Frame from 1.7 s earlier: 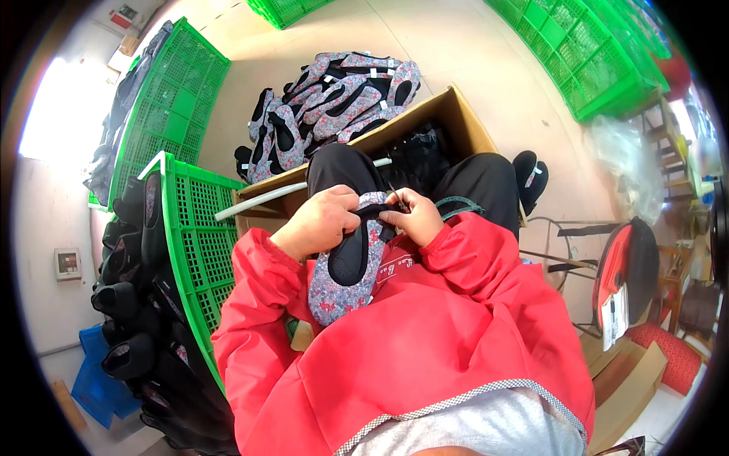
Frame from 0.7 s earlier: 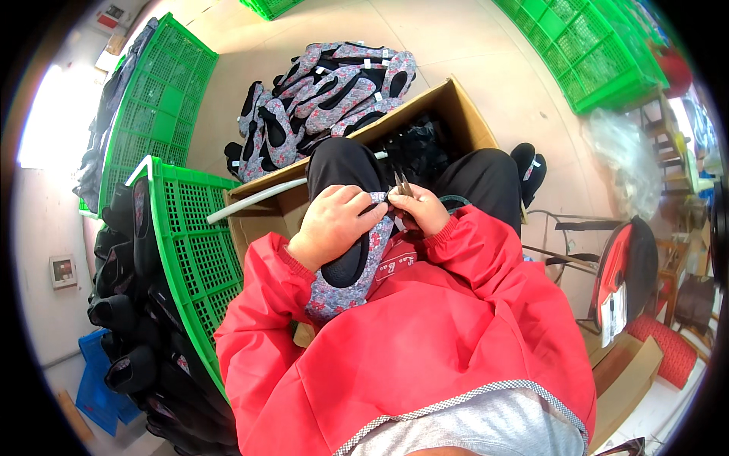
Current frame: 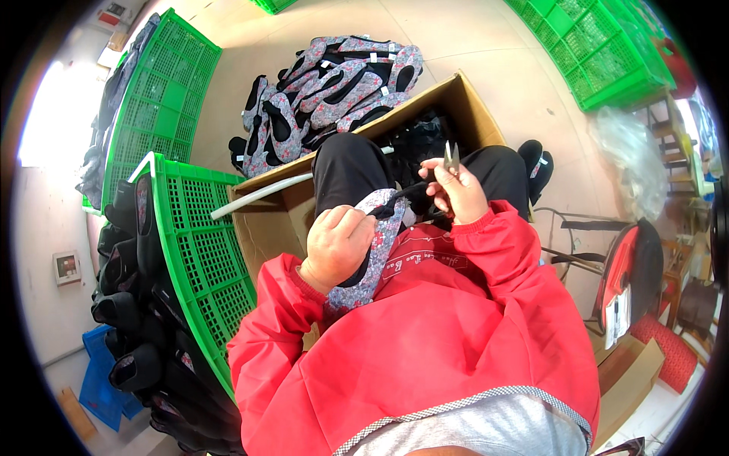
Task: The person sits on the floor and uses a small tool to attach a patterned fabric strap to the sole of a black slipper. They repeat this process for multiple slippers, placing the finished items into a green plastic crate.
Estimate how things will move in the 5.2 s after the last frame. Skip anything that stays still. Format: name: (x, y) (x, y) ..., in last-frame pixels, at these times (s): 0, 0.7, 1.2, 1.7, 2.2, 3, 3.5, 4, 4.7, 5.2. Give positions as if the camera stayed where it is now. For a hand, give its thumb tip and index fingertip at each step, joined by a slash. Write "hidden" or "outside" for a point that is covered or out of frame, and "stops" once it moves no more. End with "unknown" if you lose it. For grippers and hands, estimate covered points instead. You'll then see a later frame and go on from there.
black slipper with floral lining: (371, 251) (371, 255) (374, 255) (374, 255) (374, 254) (356, 254) (359, 260) (360, 255) stops
small thread snips: (452, 162) (400, 220) (395, 220) (395, 222) (394, 219) (421, 205) (420, 202) (444, 208) (410, 207) (410, 202)
black fabric strap: (408, 190) (388, 210) (389, 210) (389, 211) (389, 210) (395, 211) (403, 206) (438, 220) hidden hidden
right hand: (437, 168)/(425, 165) (404, 223)/(399, 226) (399, 223)/(398, 227) (399, 223)/(399, 228) (396, 219)/(395, 224) (404, 220)/(407, 201) (414, 210)/(418, 202) (451, 204)/(436, 203) (416, 207)/(416, 213) (414, 202)/(416, 208)

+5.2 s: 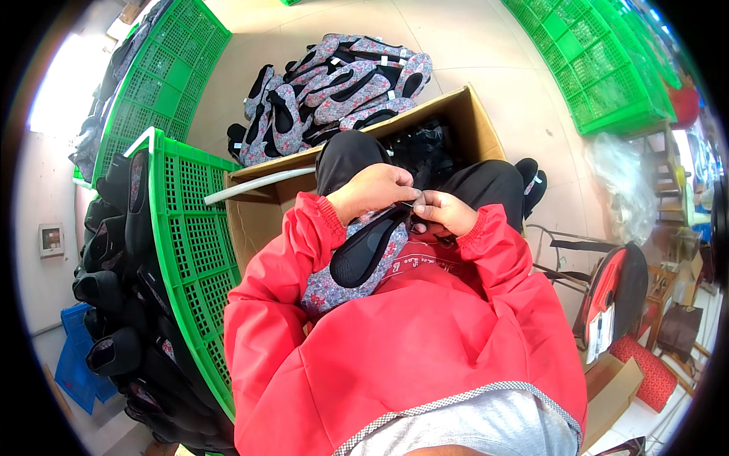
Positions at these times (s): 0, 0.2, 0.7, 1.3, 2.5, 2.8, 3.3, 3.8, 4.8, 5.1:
black slipper with floral lining: (360, 253) (360, 253) (360, 254) (360, 253) (365, 250) (366, 221) (387, 205) (371, 203) (378, 247) (405, 261)
small thread snips: (412, 206) (412, 207) (414, 207) (427, 207) hidden hidden hidden hidden (381, 205) (429, 198)
left hand: (411, 194)/(399, 201) (412, 194)/(400, 201) (414, 193)/(402, 201) (397, 180)/(400, 177) (388, 210)/(402, 173) (378, 159)/(380, 131) (372, 136)/(380, 107) (363, 142)/(367, 125) (367, 209)/(379, 205) (391, 239)/(407, 233)
right hand: (416, 207)/(418, 213) (417, 208)/(418, 213) (417, 207)/(417, 213) (433, 208)/(427, 213) (383, 209)/(395, 171) (380, 169)/(390, 144) (404, 136)/(411, 136) (379, 173)/(386, 138) (399, 211)/(390, 203) (423, 233)/(409, 228)

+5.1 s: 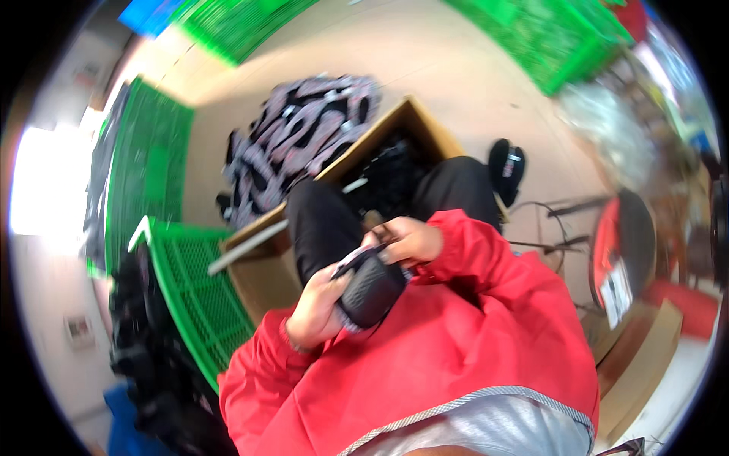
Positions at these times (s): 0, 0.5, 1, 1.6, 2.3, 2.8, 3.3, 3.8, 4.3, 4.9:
black slipper with floral lining: (369, 287) (378, 260) (344, 232) (332, 253) (333, 245) (336, 249) (336, 253) (332, 249) stops
left hand: (350, 271)/(367, 261) (341, 245)/(378, 234) (333, 242)/(327, 205) (304, 236)/(302, 229) (306, 252)/(302, 243) (315, 220)/(314, 209) (311, 197)/(315, 189) (268, 243)/(270, 233) (317, 259)/(307, 255) (310, 268)/(302, 260)
right hand: (376, 259)/(365, 257) (357, 233)/(364, 239) (341, 227)/(338, 236) (355, 244)/(356, 241) (361, 243)/(377, 243) (355, 247)/(371, 244) (360, 254)/(367, 241) (365, 249)/(369, 240) (368, 249)/(374, 242) (374, 245)/(376, 242)

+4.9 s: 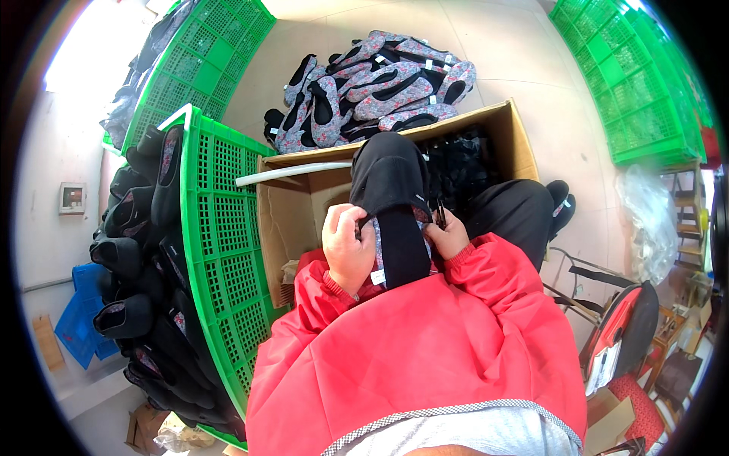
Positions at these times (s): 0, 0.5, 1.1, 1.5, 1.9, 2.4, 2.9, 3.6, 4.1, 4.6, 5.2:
black slipper with floral lining: (395, 212) (398, 211) (355, 196) (372, 200) (402, 209) (412, 229) (412, 234) (414, 235) (414, 234) (411, 228) (403, 205)
small thread snips: (440, 217) (442, 214) (452, 215) (454, 221) (443, 215) (439, 223) (439, 221) (430, 222) (430, 221) (440, 227) (468, 199)
left hand: (364, 224)/(363, 212) (380, 215)/(361, 202) (341, 189)/(341, 198) (352, 197)/(343, 193) (410, 225)/(420, 210) (425, 209)/(420, 205) (430, 210)/(418, 207) (431, 211)/(422, 208) (432, 209)/(422, 207) (427, 171)/(432, 160) (395, 229)/(408, 200)
right hand: (427, 227)/(429, 224) (421, 222)/(429, 215) (434, 230)/(428, 206) (427, 234)/(427, 211) (426, 235)/(424, 216) (430, 244)/(424, 225) (442, 229)/(434, 218) (431, 237)/(430, 223) (433, 235)/(430, 223) (422, 247)/(422, 222) (454, 201)/(439, 200)

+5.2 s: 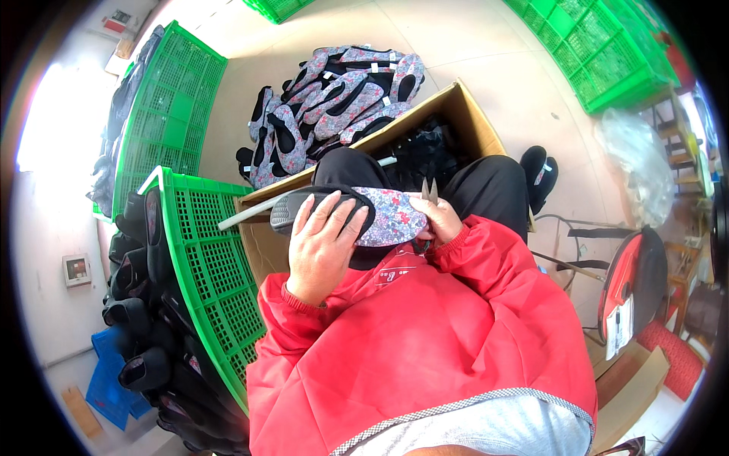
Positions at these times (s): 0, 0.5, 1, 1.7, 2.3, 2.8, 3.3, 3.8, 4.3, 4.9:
black slipper with floral lining: (362, 215) (365, 239) (371, 233) hidden hidden (373, 236) (373, 235) (372, 235) (373, 234) (369, 240)
small thread snips: (429, 193) (443, 191) (420, 187) (393, 206) (396, 208) (389, 210) (389, 209) (390, 207) (402, 198) (446, 175)
black fabric strap: hidden (424, 209) (409, 187) (411, 184) hidden hidden hidden hidden hidden (433, 200)
left hand: (357, 240)/(360, 211) (356, 240)/(344, 232) (362, 240)/(343, 242) unknown
right hand: (415, 198)/(401, 201) (427, 191)/(419, 198) (411, 192)/(411, 179) (393, 213)/(394, 195) (399, 213)/(396, 206) (392, 216)/(395, 207) (395, 216)/(396, 206) (394, 212)/(395, 204) (396, 207)/(399, 193) (437, 177)/(425, 189)

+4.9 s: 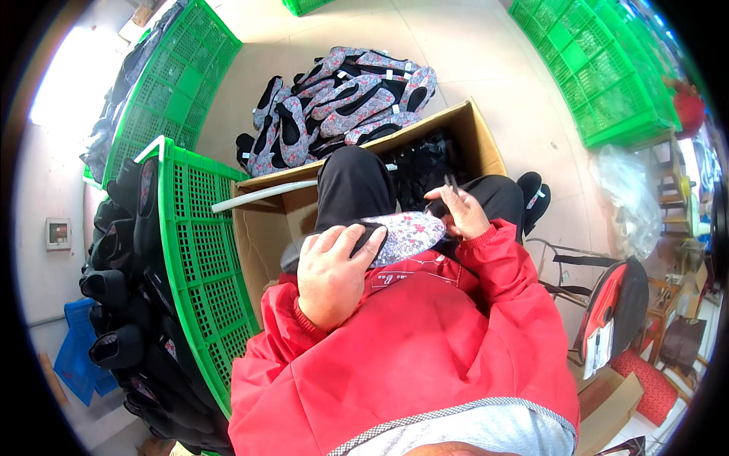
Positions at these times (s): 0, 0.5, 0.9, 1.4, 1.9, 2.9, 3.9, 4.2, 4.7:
black slipper with floral lining: (376, 239) (395, 191) (456, 175) (410, 204) (387, 215) (369, 203) (355, 200) stops
small thread snips: (452, 187) (482, 196) hidden hidden hidden hidden hidden hidden (432, 181)
black fabric strap: (436, 209) hidden hidden hidden hidden hidden hidden hidden (405, 243)
left hand: (359, 261)/(380, 234) (389, 236)/(402, 206) (454, 200)/(451, 189) (402, 197)/(403, 201) (368, 210)/(356, 216) (357, 215)/(345, 209) (374, 235)/(355, 239) (359, 231)/(347, 234) (315, 213)/(315, 208)
right hand: (444, 187)/(429, 198) (466, 193)/(452, 174) (502, 198)/(502, 176) (426, 229)/(425, 208) (383, 230)/(387, 221) (363, 194)/(367, 188) (358, 182)/(367, 187) (358, 181)/(366, 187) (399, 192)/(394, 178)

